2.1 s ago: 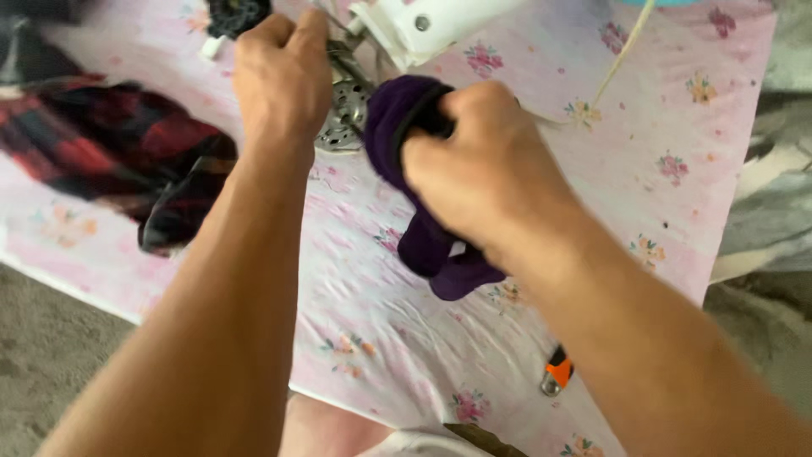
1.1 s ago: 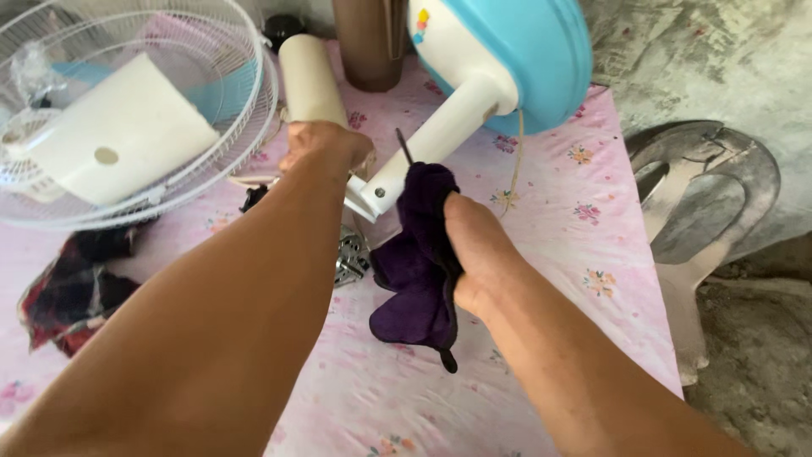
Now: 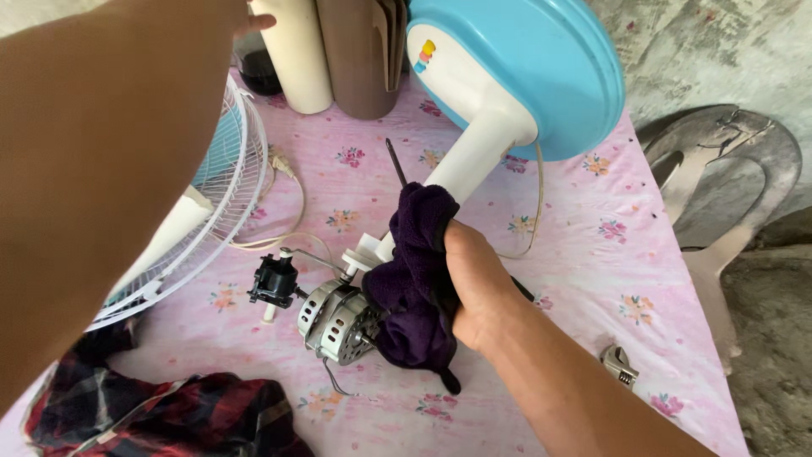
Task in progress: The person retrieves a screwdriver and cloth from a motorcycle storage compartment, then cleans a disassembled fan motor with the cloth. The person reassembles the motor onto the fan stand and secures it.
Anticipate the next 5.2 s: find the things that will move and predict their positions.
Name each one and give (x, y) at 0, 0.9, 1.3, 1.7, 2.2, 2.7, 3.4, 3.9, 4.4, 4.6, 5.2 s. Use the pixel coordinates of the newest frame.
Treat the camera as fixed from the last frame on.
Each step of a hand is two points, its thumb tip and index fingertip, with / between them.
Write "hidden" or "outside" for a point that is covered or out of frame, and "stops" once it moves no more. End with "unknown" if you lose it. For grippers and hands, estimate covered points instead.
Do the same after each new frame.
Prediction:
purple cloth: (416, 282) (480, 323) (473, 362) (476, 383) (576, 320) (609, 271) (618, 265) (581, 296) stops
black and yellow screwdriver: (397, 168) (470, 280) (415, 327) (368, 368) (316, 413) (370, 415) (420, 392) (432, 391) (451, 383) (437, 367) (431, 397)
cream water bottle: (296, 48) (288, 31) stops
left hand: (310, 19)/(261, 6) (414, 230)/(391, 218) (422, 312)/(398, 311) (403, 338)/(400, 323) (338, 402)/(340, 382) (383, 397)/(394, 376) (431, 382)/(427, 353) (441, 380)/(440, 355) (461, 377)/(476, 392) (389, 365)/(403, 351) (360, 338)/(294, 303)
right hand: (417, 202)/(404, 230) (505, 230)/(468, 261) (477, 293)/(432, 330) (471, 338)/(436, 376) (623, 234)/(614, 259) (606, 218)/(601, 186) (651, 242)/(639, 220) (575, 295)/(564, 269) (440, 410)/(435, 414) (432, 388)/(432, 397) (427, 413)/(448, 425)

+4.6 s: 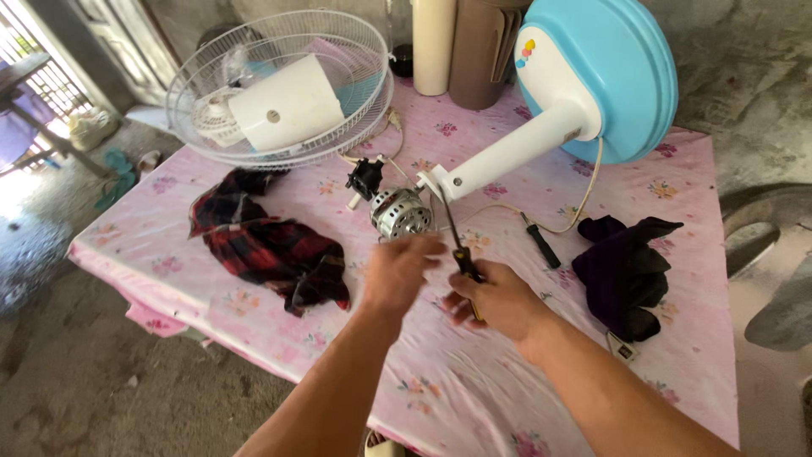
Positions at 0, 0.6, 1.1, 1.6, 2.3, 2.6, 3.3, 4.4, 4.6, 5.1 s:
black and yellow screwdriver: (463, 258) (453, 287) (439, 305) stops
metal fan motor: (401, 216) (395, 211) (394, 204) (389, 192) (384, 175) (379, 152) (404, 13) outside outside outside
white fan stand with blue base: (574, 117) (574, 117) (574, 117) (572, 114) (570, 111) (564, 109) (588, 84) (535, 182) (535, 194) (538, 180)
black gearbox with white knob: (365, 178) (365, 178) (357, 166) (356, 157) (358, 122) (354, 97) outside hidden hidden hidden
left hand: (430, 240)/(442, 244) (414, 231)/(376, 201) (410, 223)/(380, 191) (403, 197)/(382, 177) (397, 194)/(358, 167) (396, 166)/(350, 139) (443, 13)/outside outside outside outside
right hand: (454, 277)/(451, 290) (443, 303)/(456, 322) (454, 265)/(473, 269) (431, 222)/(421, 204) (468, 195)/(480, 139) (465, 189)/(482, 123) (481, 105)/(527, 57) (535, 92)/(550, 97) (541, 94)/(550, 103) (589, 95)/(623, 62)

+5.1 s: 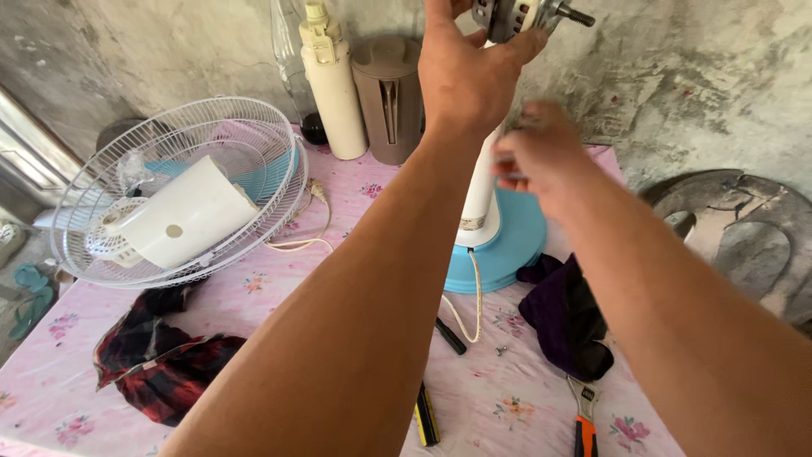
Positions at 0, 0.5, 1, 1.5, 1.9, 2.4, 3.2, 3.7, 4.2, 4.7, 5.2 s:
metal fan motor: (518, 15) (520, 14) (492, 19) (512, 12) (513, 9) (500, 5) outside outside (488, 4) (494, 0) (497, 6)
black gearbox with white knob: hidden hidden (548, 3) outside outside outside hidden hidden outside outside outside
left hand: (539, 35)/outside (503, 32)/outside (458, 33)/(447, 32) (495, 42)/(479, 52) (502, 45)/(482, 48) (455, 41)/(452, 40) (459, 52)/(467, 48) (476, 56)/(462, 45) (450, 48)/(453, 37) (461, 40)/(445, 33) (443, 24)/(445, 23)
right hand: (502, 147)/(524, 108) (538, 95)/(558, 26) (526, 105)/(532, 38) (539, 99)/(554, 37) (548, 103)/(552, 51) (524, 92)/(537, 40) (508, 84)/(545, 21) (504, 76)/(499, 49) (520, 84)/(514, 56) (530, 66)/(534, 21) (515, 48)/(546, 23)

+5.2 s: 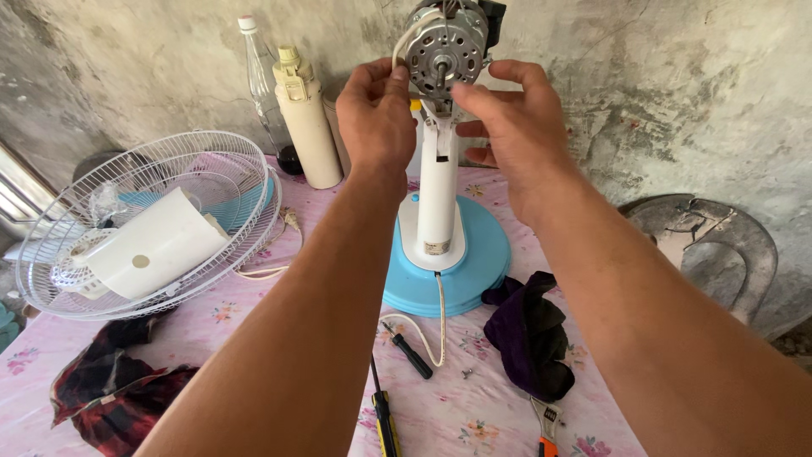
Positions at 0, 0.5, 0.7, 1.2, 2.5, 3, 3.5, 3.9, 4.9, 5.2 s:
metal fan motor: (445, 55) (456, 53) (461, 48) (460, 47) (465, 59) stops
left hand: (400, 69)/(402, 68) (415, 81)/(416, 75) (433, 95)/(411, 72) (432, 96)/(418, 53) (423, 100)/(425, 60) (423, 96)/(417, 55) (423, 97)/(415, 56) (425, 99)/(413, 65) (428, 110)/(415, 85) (424, 112)/(414, 87)
right hand: (459, 91)/(489, 69) (450, 87)/(490, 59) (494, 80)/(501, 61) (494, 77)/(518, 52) (533, 60)/(521, 66) (530, 52)/(511, 95) (511, 64)/(504, 80) (496, 83)/(507, 70) (503, 64)/(485, 109) (516, 65)/(482, 108)

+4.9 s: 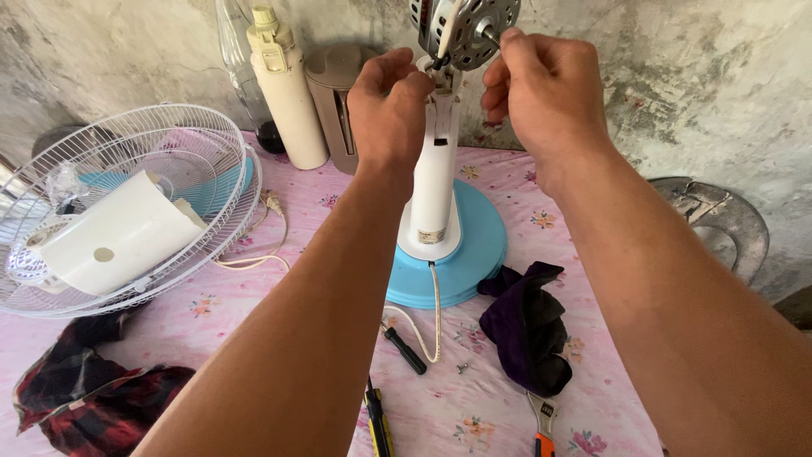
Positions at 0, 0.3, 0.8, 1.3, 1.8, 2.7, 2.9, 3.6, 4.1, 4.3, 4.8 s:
metal fan motor: (464, 29) (464, 29) (465, 33) (417, 25) (353, 41) (353, 31) (355, 31) (347, 23) (344, 26) (361, 25) (364, 27)
white fan stand with blue base: (430, 228) (430, 228) (430, 231) (407, 232) (376, 244) stops
black gearbox with white knob: hidden hidden hidden hidden (420, 14) (440, 55) (439, 59) (429, 63) (421, 77) (413, 94) (437, 67)
left hand: (423, 82)/(409, 54) (419, 84)/(407, 56) (442, 116)/(416, 97) (425, 124)/(411, 113) (387, 140)/(376, 126) (402, 138)/(376, 104) (397, 106)/(361, 63) (376, 79)/(340, 51) (375, 73)/(328, 36) (373, 90)/(322, 49) (395, 67)/(322, 49)
right hand: (510, 30)/(488, 83) (524, 32)/(484, 82) (491, 43)/(486, 69) (536, 94)/(531, 106) (449, 78)/(456, 62) (426, 104)/(447, 63) (427, 110)/(448, 54) (431, 94)/(431, 38) (436, 109)/(406, 48) (438, 114)/(406, 72) (431, 73)/(405, 52)

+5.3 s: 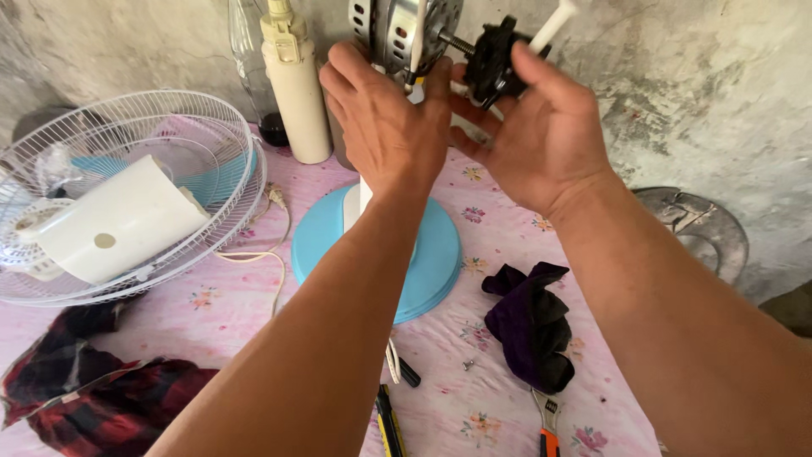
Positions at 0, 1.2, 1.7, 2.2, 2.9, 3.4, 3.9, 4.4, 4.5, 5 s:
metal fan motor: (403, 32) (411, 28) (425, 18) (416, 22) (412, 19) (416, 17) (414, 18) (409, 15) stops
white fan stand with blue base: (378, 235) (388, 252) (396, 244) stops
black gearbox with white knob: (500, 63) (466, 53) (484, 46) (485, 50) (478, 48) (487, 44) (488, 46) (478, 37) stops
left hand: (448, 61)/(368, 60) (400, 79)/(376, 70) (395, 81)/(393, 73) outside outside/(364, 2) outside/(372, 2) outside/(365, 8) outside/(370, 1) outside outside/(359, 4)
right hand: (520, 50)/(481, 47) (459, 64)/(463, 55) (470, 65)/(480, 50) (470, 71)/(473, 61) (496, 8)/(454, 29) outside outside/(474, 25) outside/(482, 21) outside/(486, 20) outside/(477, 16)

